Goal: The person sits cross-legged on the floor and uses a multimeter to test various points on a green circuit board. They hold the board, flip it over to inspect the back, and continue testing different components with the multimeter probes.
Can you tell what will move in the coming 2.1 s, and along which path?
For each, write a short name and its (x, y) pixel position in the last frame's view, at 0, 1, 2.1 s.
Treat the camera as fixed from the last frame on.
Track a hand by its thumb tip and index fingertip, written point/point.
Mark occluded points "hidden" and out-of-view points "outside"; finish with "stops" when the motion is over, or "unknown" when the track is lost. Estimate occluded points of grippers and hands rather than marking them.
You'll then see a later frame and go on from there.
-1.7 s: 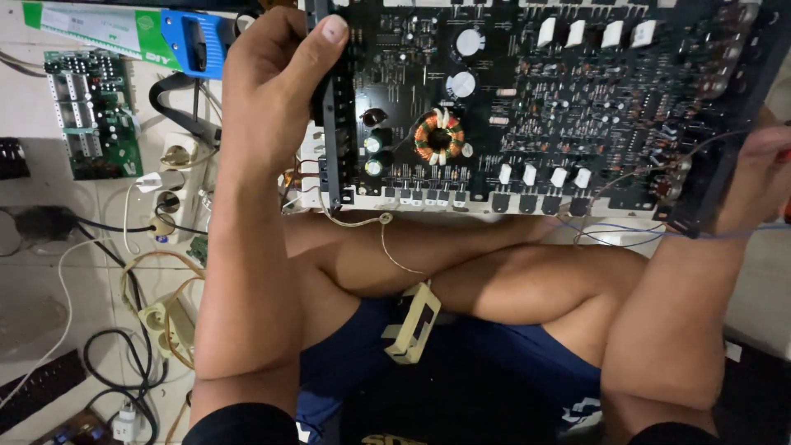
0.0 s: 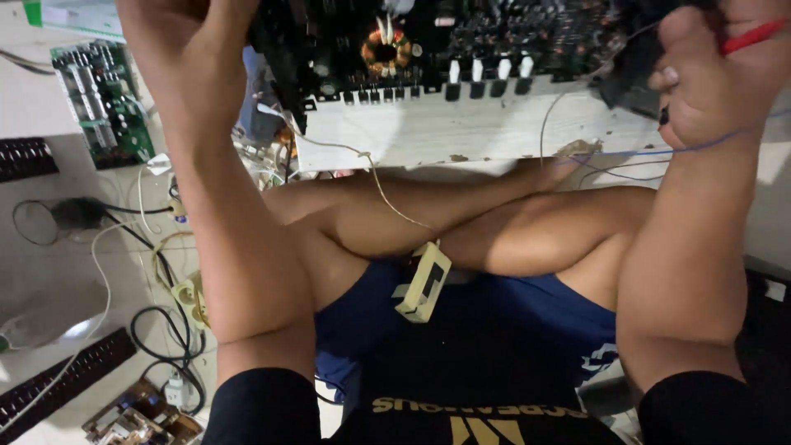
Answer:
large green circuit board: (463, 37) outside outside
red multimeter probe: (754, 37) (709, 21) (721, 27)
black multimeter probe: (692, 77) (683, 16) hidden
left hand: outside (296, 44)/outside outside
right hand: (677, 11)/outside (638, 9)/(686, 17) (661, 10)/outside

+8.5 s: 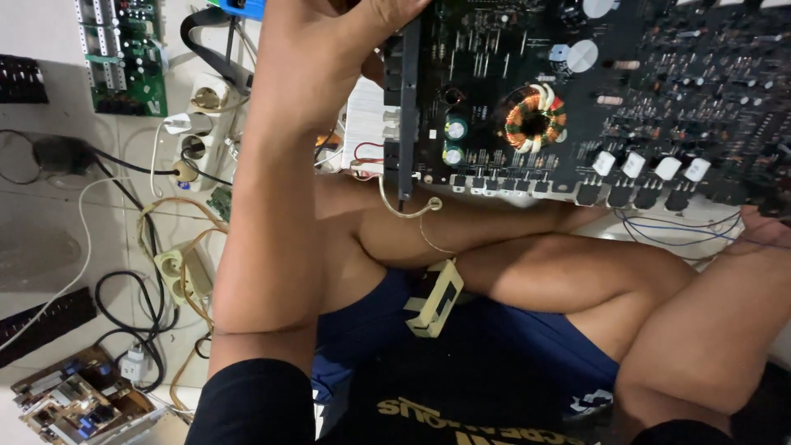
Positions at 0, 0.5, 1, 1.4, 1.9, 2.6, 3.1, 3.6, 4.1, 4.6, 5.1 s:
large green circuit board: (599, 99) (590, 68) (671, 17) (664, 62) (616, 169) (541, 149) (539, 128) (551, 126) stops
red multimeter probe: hidden hidden outside outside (749, 386) (670, 214) (659, 192) (618, 415) (480, 329) (403, 281) (341, 78)
black multimeter probe: hidden (757, 190) (747, 235) (736, 284) (716, 373) (677, 233) (658, 209) (692, 193) (723, 176) (764, 156) (713, 145)
left hand: outside outside (441, 27)/outside (445, 91)/outside (398, 217)/(417, 191) (381, 219)/(402, 208) (386, 199)/(417, 173) (521, 335)/(579, 351) (513, 316)/(546, 310) (430, 267)/(440, 229) (366, 60)/(379, 13)

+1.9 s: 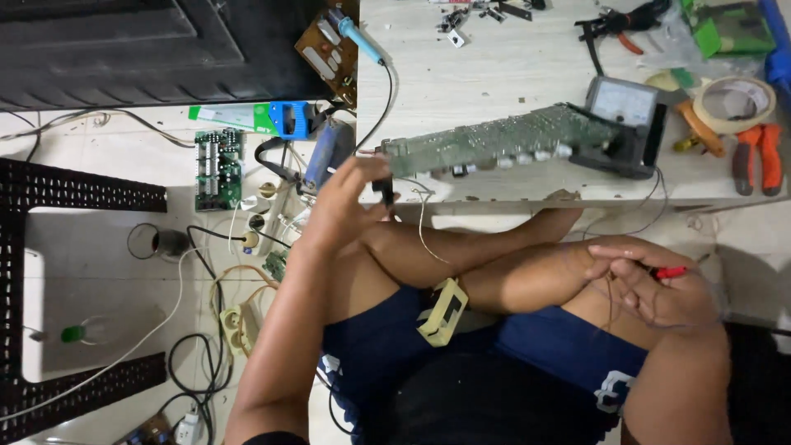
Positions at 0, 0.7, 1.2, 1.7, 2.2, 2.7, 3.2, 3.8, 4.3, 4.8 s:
large green circuit board: (507, 142) (477, 157) (479, 151) (487, 148) stops
red multimeter probe: (669, 272) (593, 188) (585, 179) (546, 284) (441, 248) (386, 225) (338, 115) (370, 129) (381, 126) (396, 130)
black multimeter probe: (643, 271) (604, 200) (592, 192) (608, 174) (623, 157) (642, 137) (594, 134) (535, 130) (470, 141) (441, 133)
left hand: (383, 198)/(387, 169) (378, 213)/(387, 197) (385, 214)/(400, 185) (475, 255)/(504, 242) (464, 241)/(482, 228) (400, 210)/(406, 193) (347, 102)/(353, 87) (375, 118)/(377, 112) (391, 116)/(389, 119) (406, 121)/(401, 118)
right hand: (619, 262)/(597, 242) (580, 187)/(584, 187) (578, 182)/(586, 171) (523, 313)/(505, 272) (574, 229)/(580, 210) (628, 144)/(634, 124) unknown

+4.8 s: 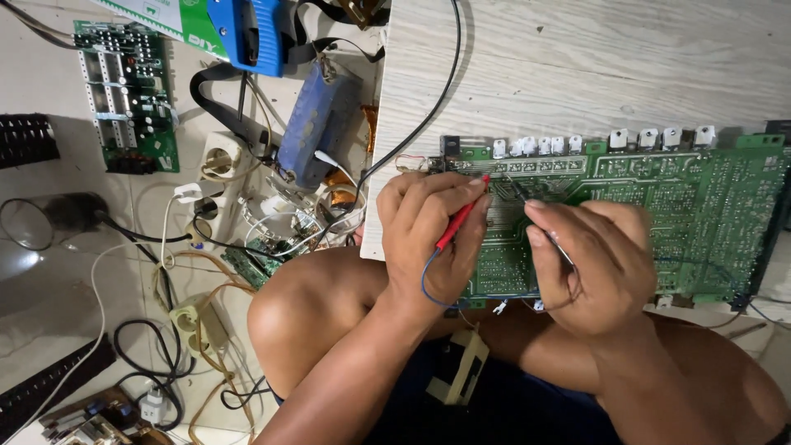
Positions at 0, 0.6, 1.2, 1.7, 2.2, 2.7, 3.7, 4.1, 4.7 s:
red multimeter probe: (461, 215) (462, 223) (468, 222) (476, 225) (470, 223) (470, 222) (471, 223) (448, 225) (452, 223)
black multimeter probe: (544, 227) (534, 229) (536, 216) (539, 215) (532, 214) (533, 212) (530, 213) (539, 234) (538, 242)
left hand: (486, 196)/(477, 193) (493, 202)/(490, 195) (495, 201)/(491, 197) (501, 206)/(497, 199) (493, 205)/(491, 197) (494, 204)/(489, 199) (495, 202)/(493, 196) (481, 211)/(474, 198) (483, 205)/(478, 201)

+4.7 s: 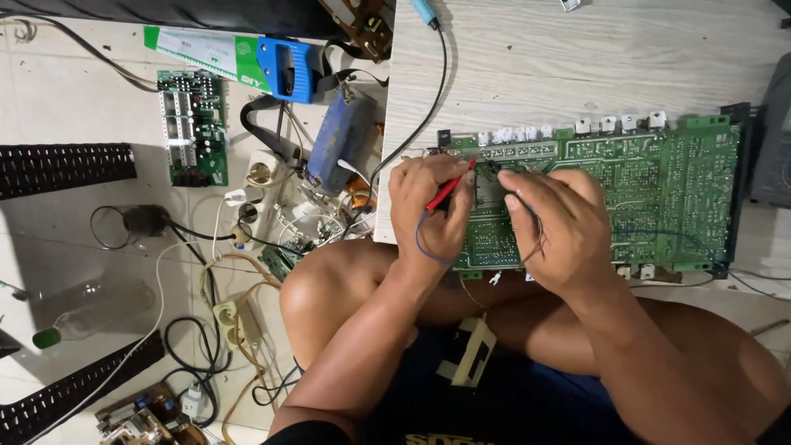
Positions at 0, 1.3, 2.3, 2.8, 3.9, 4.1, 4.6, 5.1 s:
black multimeter probe: (519, 201) (515, 186) (517, 188) stops
right hand: (512, 197)/(501, 176) (518, 197)/(505, 178) (519, 202)/(508, 176) (523, 203)/(513, 176) stops

